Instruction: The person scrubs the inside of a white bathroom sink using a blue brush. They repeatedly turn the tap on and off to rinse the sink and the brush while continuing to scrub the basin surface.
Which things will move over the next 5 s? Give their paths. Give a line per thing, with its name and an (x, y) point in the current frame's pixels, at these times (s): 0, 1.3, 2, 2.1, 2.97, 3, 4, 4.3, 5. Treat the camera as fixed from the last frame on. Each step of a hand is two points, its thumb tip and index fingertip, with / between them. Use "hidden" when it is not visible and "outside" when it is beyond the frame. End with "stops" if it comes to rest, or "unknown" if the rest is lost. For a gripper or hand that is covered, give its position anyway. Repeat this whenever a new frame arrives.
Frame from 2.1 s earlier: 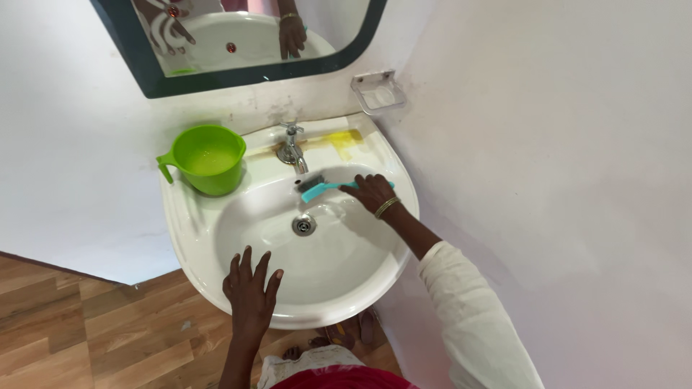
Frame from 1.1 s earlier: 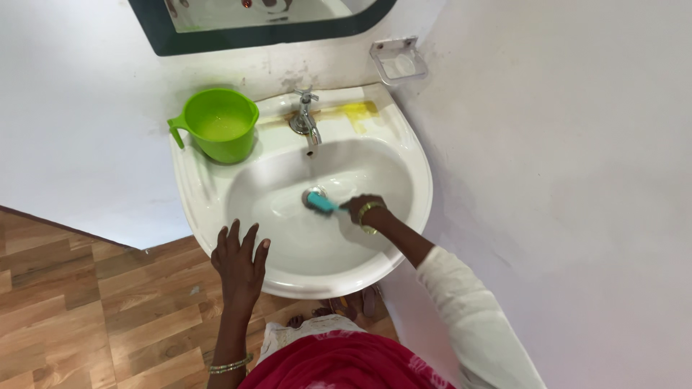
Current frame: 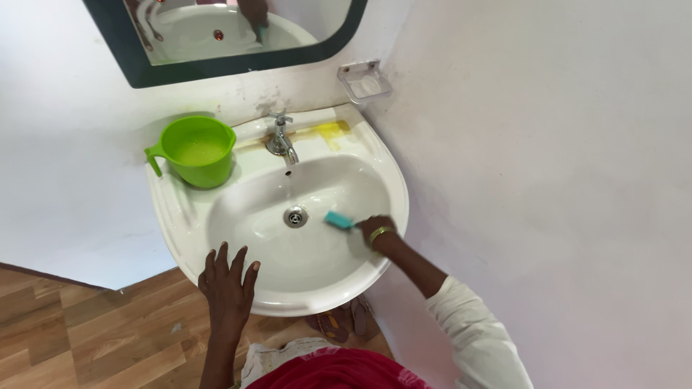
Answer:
blue scrub brush: (348, 225) (326, 249) (325, 238) (328, 220) (330, 202) (332, 205) (328, 209) (311, 242) (328, 263)
left hand: (257, 265)/(244, 249) (278, 264)/(261, 251) (303, 262)/(285, 251) (302, 256)/(282, 247) (308, 246)/(291, 236) (308, 246)/(290, 236) (291, 242)/(279, 229) (271, 242)/(260, 229) (262, 238)/(255, 223)
right hand: (369, 237)/(349, 229) (350, 249)/(336, 246) (348, 233)/(334, 233) (353, 219)/(338, 218) (350, 212)/(334, 207) (351, 208)/(337, 204) (351, 221)/(333, 210) (335, 252)/(318, 241) (354, 268)/(337, 263)

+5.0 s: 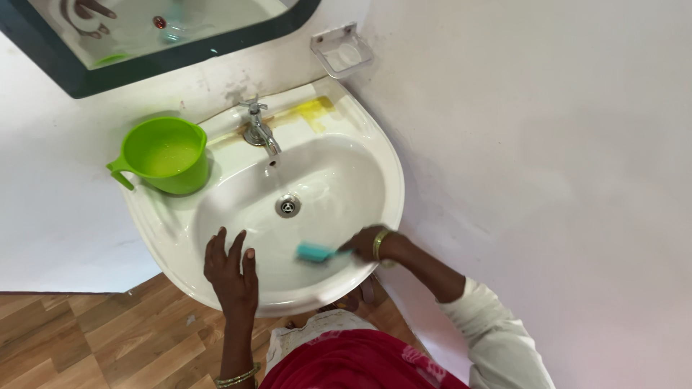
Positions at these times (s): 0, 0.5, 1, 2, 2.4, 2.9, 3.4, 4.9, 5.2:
blue scrub brush: (329, 255) (300, 255) (334, 193) (298, 211) (294, 212) (281, 215) (294, 215) (339, 186) (275, 247)
left hand: (251, 249)/(242, 233) (246, 252)/(238, 235) (242, 254)/(235, 238) (257, 116)/(258, 107) (250, 105)/(250, 107) (249, 111)/(249, 106) (250, 111)/(258, 101) (242, 291)/(230, 272) (245, 296)/(236, 277)
right hand: (356, 257)/(339, 253) (327, 257)/(305, 253) (351, 213)/(341, 199) (319, 239)/(306, 218) (311, 235)/(304, 221) (306, 233)/(292, 220) (319, 224)/(302, 216) (357, 208)/(344, 191) (304, 259)/(290, 248)

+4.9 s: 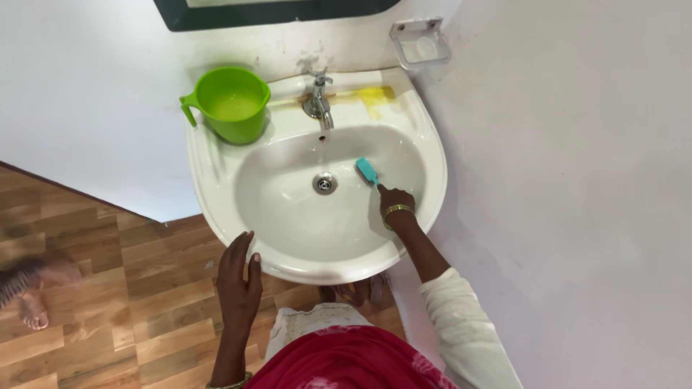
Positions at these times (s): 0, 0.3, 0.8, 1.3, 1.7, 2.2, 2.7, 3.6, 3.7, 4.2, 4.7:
blue scrub brush: (373, 178) (298, 222) (296, 202) (351, 183) (358, 179) (298, 218) (305, 212) (282, 202) (283, 196) (316, 191) (321, 230)
left hand: (256, 253)/(250, 233) (257, 258)/(254, 238) (279, 192)/(266, 174) (295, 204)/(284, 189) (307, 219)/(295, 204) (332, 238)/(325, 220) (318, 234)/(308, 220) (286, 224)/(283, 226) (282, 218)/(278, 216) (317, 209)/(316, 212) (307, 253)/(305, 255)
right hand: (386, 205)/(376, 185) (322, 240)/(311, 227) (315, 227)/(305, 209) (361, 202)/(357, 192) (376, 216)/(367, 187) (318, 226)/(307, 221) (310, 234)/(299, 226) (377, 175)/(365, 162) (376, 177)/(364, 163) (385, 175)/(373, 160) (384, 174)/(373, 159)

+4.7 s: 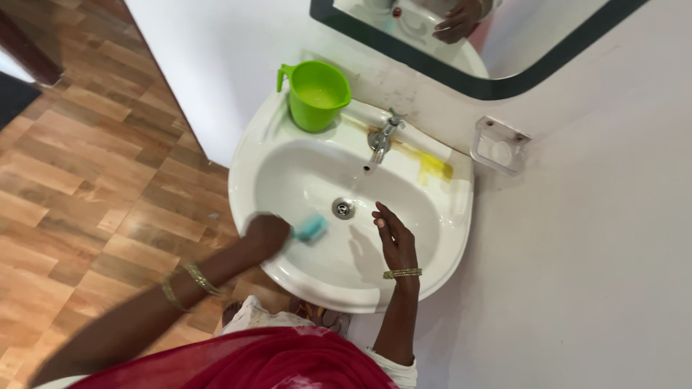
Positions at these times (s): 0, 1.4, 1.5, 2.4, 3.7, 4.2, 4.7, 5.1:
blue scrub brush: (299, 231) (325, 212) (365, 250) (312, 199) (315, 202) (314, 199) (297, 241) (345, 228)
left hand: (274, 240)/(272, 239) (314, 232)/(315, 233) (340, 260)/(338, 261) (303, 225)/(307, 224) (308, 229)/(311, 230) (309, 230)/(312, 229) (278, 247)/(272, 249) (335, 253)/(336, 252)
right hand: (378, 221)/(379, 203) (371, 224)/(372, 209) (370, 224)/(371, 208) (398, 234)/(410, 215) (386, 233)/(393, 216) (384, 236)/(391, 220) (384, 242)/(390, 226) (383, 242)/(389, 225)

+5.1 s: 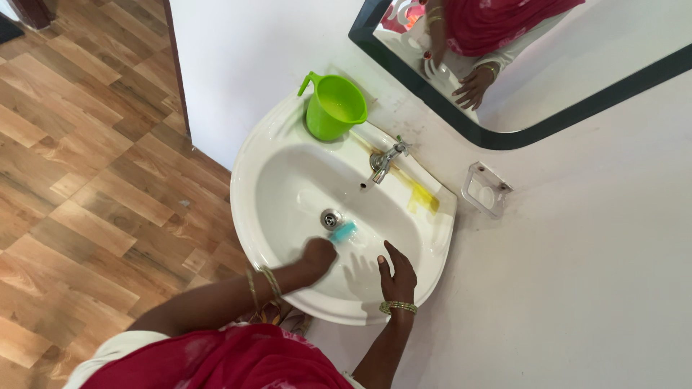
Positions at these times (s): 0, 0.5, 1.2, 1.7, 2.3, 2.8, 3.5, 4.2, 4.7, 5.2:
blue scrub brush: (336, 237) (338, 238) (372, 236) (368, 234) (342, 263) (332, 261) (327, 230) (353, 239) (365, 239) (300, 224)
left hand: (321, 259)/(322, 258) (317, 254)/(317, 254) (344, 249)/(347, 230) (316, 249)/(323, 237) (293, 267)/(304, 262) (280, 255)/(292, 245) (288, 238)/(296, 228) (269, 214)/(279, 206) stops
right hand: (380, 256)/(386, 241) (379, 259)/(386, 245) (356, 256)/(350, 253) (377, 254)/(373, 246) (359, 284)/(355, 270) (359, 277)/(350, 261) (334, 256)/(335, 244) (352, 259)/(357, 250) (365, 263)/(369, 254) (299, 254)/(305, 243)

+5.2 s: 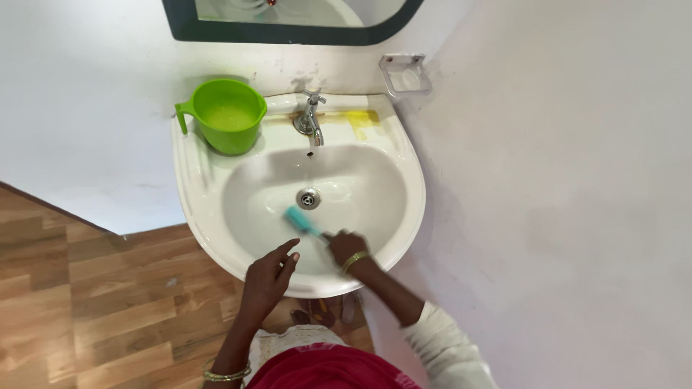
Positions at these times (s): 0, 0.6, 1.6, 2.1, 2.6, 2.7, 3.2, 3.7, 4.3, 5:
blue scrub brush: (308, 228) (320, 205) (286, 228) (296, 224) (324, 202) (277, 214) (365, 206) (321, 210) (321, 216) (316, 221)
left hand: (296, 255)/(295, 239) (278, 244)/(265, 222) (275, 260)/(274, 218) (272, 283)/(271, 238) (256, 294)/(256, 247) (258, 295)/(257, 247) (255, 291)/(254, 244) (266, 285)/(254, 235) (299, 234)/(284, 211) (315, 234)/(299, 213)
right hand: (331, 248)/(325, 236) (336, 226)/(334, 216) (306, 247)/(302, 235) (310, 245)/(306, 234) (330, 232)/(334, 220) (288, 241)/(288, 230) (374, 229)/(374, 216) (333, 225)/(331, 220) (337, 230)/(337, 228) (341, 237)/(330, 224)

